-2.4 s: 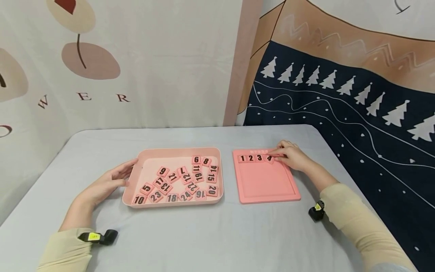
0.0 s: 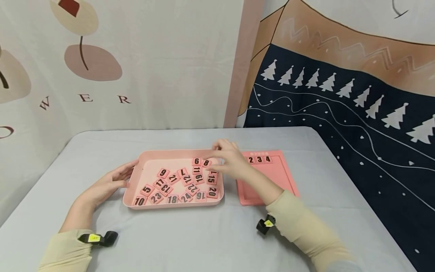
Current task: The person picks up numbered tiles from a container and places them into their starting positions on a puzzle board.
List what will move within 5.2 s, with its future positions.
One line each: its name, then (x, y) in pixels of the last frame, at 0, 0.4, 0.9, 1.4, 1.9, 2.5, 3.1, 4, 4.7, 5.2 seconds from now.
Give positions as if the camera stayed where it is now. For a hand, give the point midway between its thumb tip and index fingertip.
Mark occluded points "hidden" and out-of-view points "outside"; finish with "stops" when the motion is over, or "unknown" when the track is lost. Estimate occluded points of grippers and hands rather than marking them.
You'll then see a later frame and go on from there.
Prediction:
pink number 5 tile: (147, 190) (147, 190) (147, 190) (146, 190) (149, 187) (178, 176) (245, 159) (277, 158) stops
right hand: (199, 164) (157, 177) (140, 184) (139, 190) (144, 188) (174, 177) (241, 160) (275, 157) (272, 158) (252, 151)

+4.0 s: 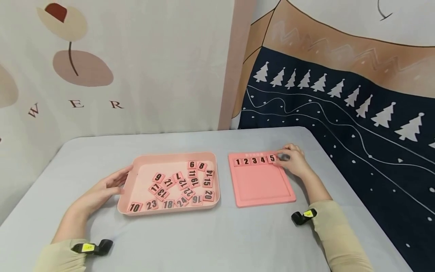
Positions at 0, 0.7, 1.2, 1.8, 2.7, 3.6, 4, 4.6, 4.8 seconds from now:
pink number 6 tile: (192, 165) (192, 165) (192, 165) (192, 165) (192, 164) (192, 166) (193, 166) (202, 161) (217, 159)
right hand: (270, 157) (267, 158) (247, 153) (202, 158) (187, 163) (188, 169) (189, 169) (200, 164) (214, 162)

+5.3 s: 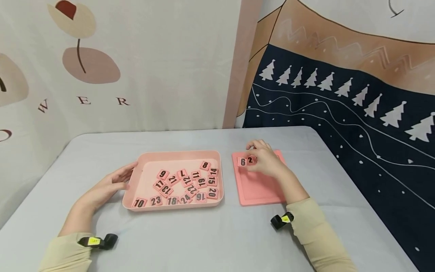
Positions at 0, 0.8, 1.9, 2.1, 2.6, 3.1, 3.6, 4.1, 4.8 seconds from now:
right hand: (240, 164) (239, 167) (238, 168) (236, 168) (223, 167) (198, 169) (181, 167) (175, 171) (175, 174)

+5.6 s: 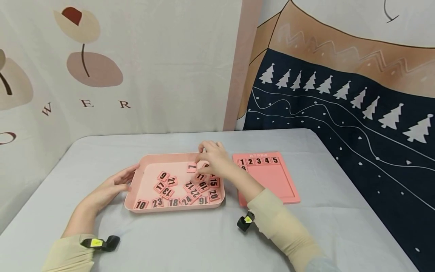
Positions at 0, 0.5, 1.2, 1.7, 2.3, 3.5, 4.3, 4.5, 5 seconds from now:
pink number 7 tile: (192, 167) (220, 162) (250, 163) (252, 169) stops
pink number 8 tile: (206, 166) (206, 166) (206, 166) (206, 166) (206, 166) (206, 167) (207, 162) (212, 161) (235, 162)
right hand: (189, 169) (217, 166) (246, 168) (249, 173) (248, 172) (201, 165) (201, 165) (206, 163) (230, 164)

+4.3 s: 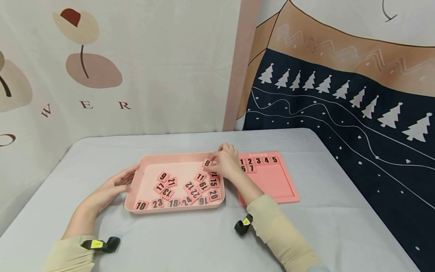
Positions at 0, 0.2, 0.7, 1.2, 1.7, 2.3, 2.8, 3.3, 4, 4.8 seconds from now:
pink number 8 tile: (207, 162) (212, 162) (235, 162) (256, 164) (261, 168) stops
right hand: (201, 165) (206, 164) (230, 164) (251, 165) (257, 168) (253, 165) (215, 163) (173, 171) (157, 178) (158, 180)

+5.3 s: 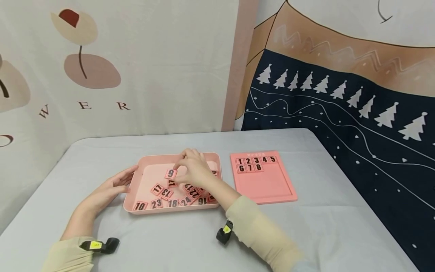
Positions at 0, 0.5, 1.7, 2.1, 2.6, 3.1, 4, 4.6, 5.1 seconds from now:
pink number 9 tile: (171, 173) (200, 172) (266, 166) stops
right hand: (167, 176) (196, 174) (263, 167) (265, 167) (264, 167) (251, 162) (189, 182) (144, 198) (134, 203)

